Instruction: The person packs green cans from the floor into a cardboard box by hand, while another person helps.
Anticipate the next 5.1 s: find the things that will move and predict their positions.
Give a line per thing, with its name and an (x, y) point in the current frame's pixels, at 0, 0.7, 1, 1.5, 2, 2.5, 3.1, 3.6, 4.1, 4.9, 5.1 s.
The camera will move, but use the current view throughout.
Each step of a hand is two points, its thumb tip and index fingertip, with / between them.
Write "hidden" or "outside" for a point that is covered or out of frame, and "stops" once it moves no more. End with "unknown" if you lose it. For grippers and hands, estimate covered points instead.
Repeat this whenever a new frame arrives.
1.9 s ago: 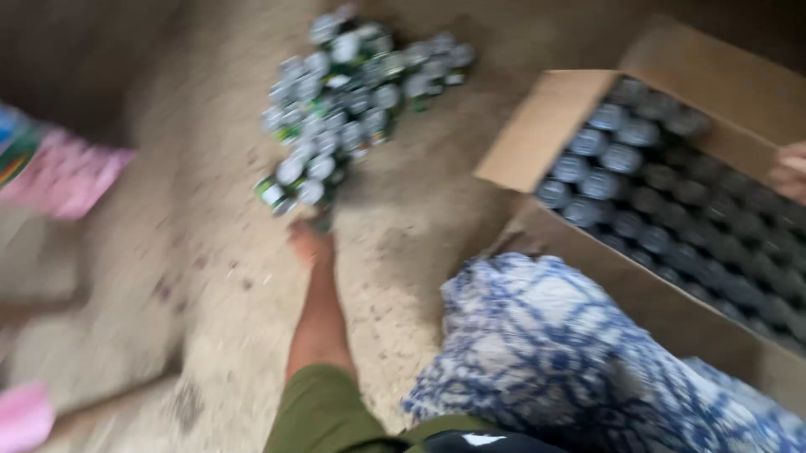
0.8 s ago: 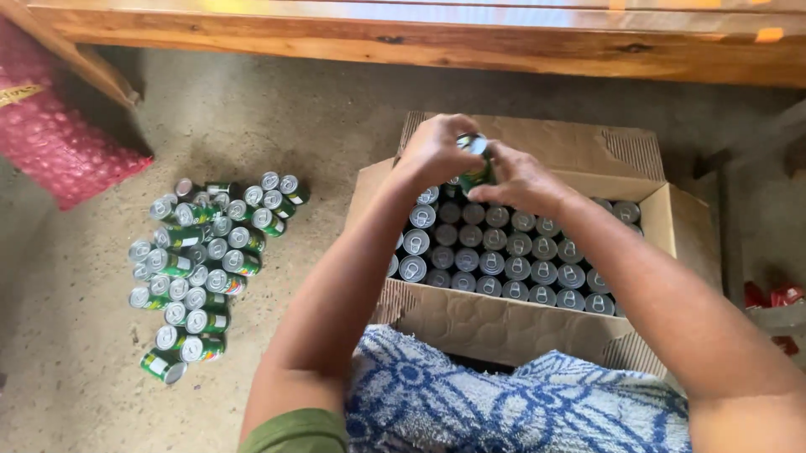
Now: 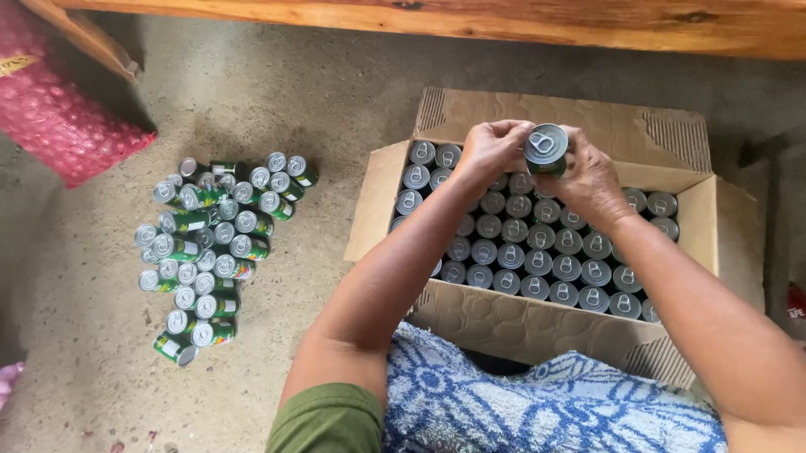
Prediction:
green pull-tab can: (547, 150) (544, 180) (529, 186) (499, 186) (482, 191) (480, 188) (480, 183) (478, 185) stops
left hand: (529, 126)/(534, 129) (545, 156)/(547, 149) (518, 162)/(521, 158) (482, 170)/(485, 167) (462, 181)/(464, 178) (463, 181)/(470, 175) (470, 197)/(464, 178) (476, 200)/(463, 176) stops
right hand: (535, 178)/(552, 134) (560, 211)/(545, 163) (547, 202)/(530, 173) (510, 184)/(515, 197) (494, 189)/(495, 196) (492, 185)/(494, 200) (498, 194)/(489, 191) (492, 200)/(484, 191) (489, 204)/(480, 196) (497, 190)/(497, 170) (496, 190)/(495, 170)

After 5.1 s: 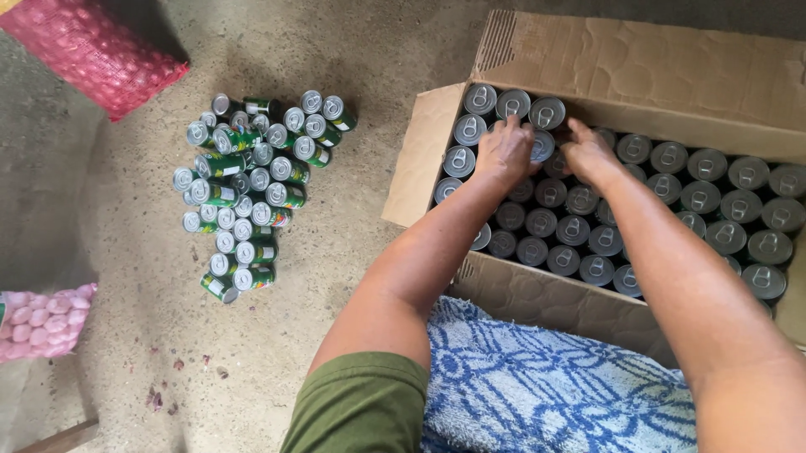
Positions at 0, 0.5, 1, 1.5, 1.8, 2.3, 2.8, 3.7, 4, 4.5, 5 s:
green pull-tab can: (542, 147) (540, 145) (540, 145) (543, 143) (544, 144) (542, 141) (542, 138) (476, 151) (491, 217) stops
green pull-tab can: (285, 196) (285, 196) (285, 196) (285, 196) (285, 196) (285, 196) (285, 196) (285, 196) (285, 196) (285, 196) (288, 216)
left hand: (534, 168)/(525, 136) (530, 166)/(524, 141) (536, 166)/(524, 135) (537, 165)/(532, 127) (536, 162)/(527, 135) (535, 165)/(528, 137) (537, 157)/(527, 128) (494, 81)/(484, 67) (341, 201)/(337, 193) (287, 230)/(258, 226) (288, 222)/(267, 225)
right hand: (564, 146)/(567, 118) (563, 149)/(569, 125) (551, 160)/(545, 154) (560, 139)/(561, 110) (561, 142)/(568, 111) stops

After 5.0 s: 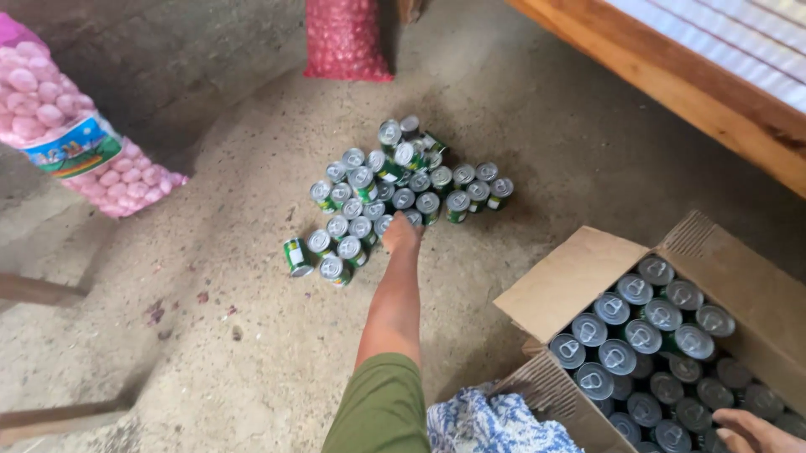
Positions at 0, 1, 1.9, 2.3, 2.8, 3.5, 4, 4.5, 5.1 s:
green pull-tab can: (411, 224) (780, 347) outside outside (794, 340) (789, 343) (764, 339) (702, 353) (655, 348)
left hand: (424, 228)/(403, 219) outside outside outside outside outside/(799, 336) (798, 323)/(793, 321) (729, 335)/(727, 333) (664, 332)/(665, 331)
right hand: (721, 426)/(717, 412) (776, 372)/outside outside outside outside outside outside (752, 360)/(749, 368) (693, 355)/(690, 363)

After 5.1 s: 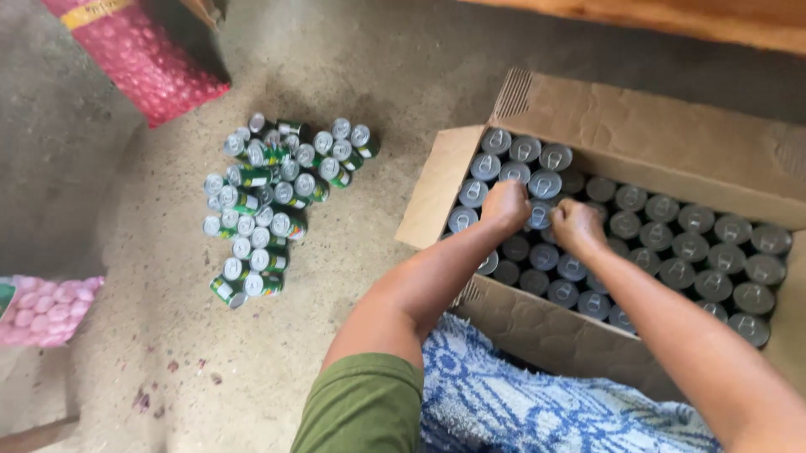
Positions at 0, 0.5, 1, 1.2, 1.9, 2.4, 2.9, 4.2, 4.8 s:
right hand: (554, 209)/(558, 216) (555, 209)/(555, 220) (552, 208)/(551, 220) (551, 208)/(551, 219) (548, 209)/(550, 221) (546, 212)/(548, 222) (544, 214)/(543, 219) (538, 223)/(531, 219) (539, 227)/(538, 214)

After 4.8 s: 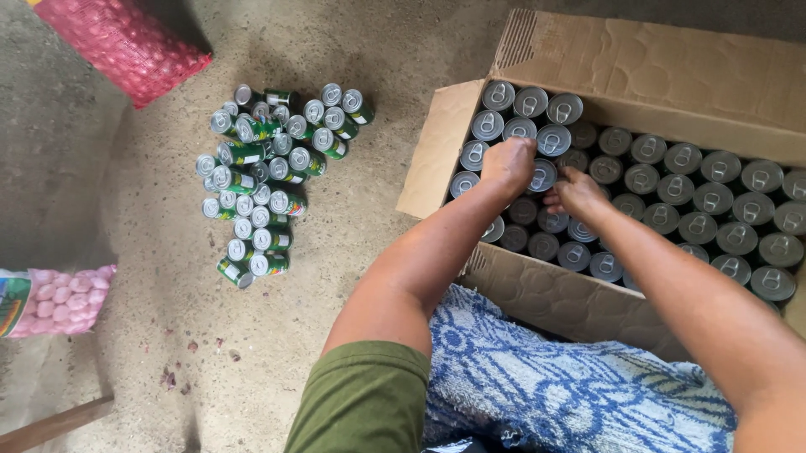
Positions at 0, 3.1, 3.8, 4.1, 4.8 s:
green pull-tab can: (542, 175) (571, 180) stops
green pull-tab can: (267, 264) (271, 273) (680, 226) (760, 228) (693, 198)
left hand: (525, 159)/(530, 158) (287, 251)/(279, 252) (696, 202)/(638, 174) (659, 138)/(632, 178) (656, 160)/(641, 177)
right hand: (555, 186)/(553, 171) (639, 233)/(635, 216) (643, 238)/(677, 162) (716, 214)/(737, 155) (659, 216)/(688, 144)

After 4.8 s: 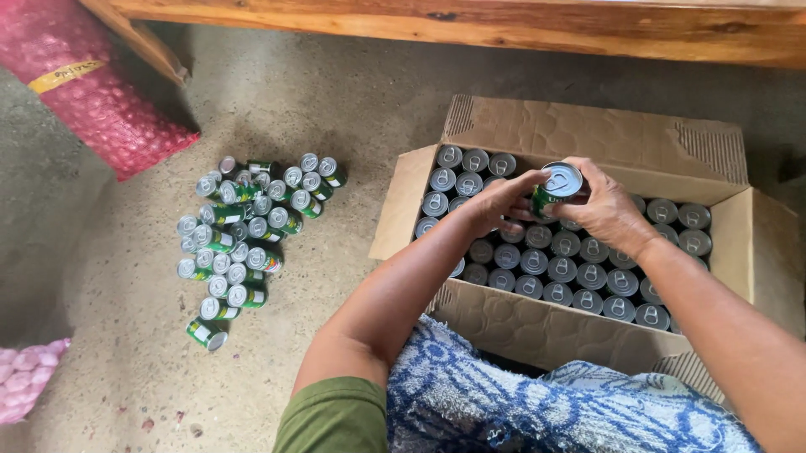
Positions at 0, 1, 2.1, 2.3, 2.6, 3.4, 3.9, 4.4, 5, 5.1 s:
green pull-tab can: (555, 187) (537, 218) (500, 241) (498, 239) (497, 241) (495, 240) (495, 243) (494, 242) stops
left hand: (542, 179)/(542, 199) (534, 208)/(529, 219) (483, 231)/(485, 226) (483, 229)/(484, 225) (483, 231)/(484, 225) (482, 222)/(485, 222) (505, 215)/(494, 207) (494, 214)/(490, 201) (498, 220)/(488, 197) (502, 218)/(490, 198)
right hand: (548, 212)/(558, 166) (560, 212)/(563, 216) (513, 234)/(516, 238) (511, 232)/(514, 239) (508, 236)/(512, 239) (515, 237)/(516, 214) (521, 235)/(517, 219) (516, 231)/(508, 225) (507, 224)/(503, 214) (510, 225)/(504, 211)

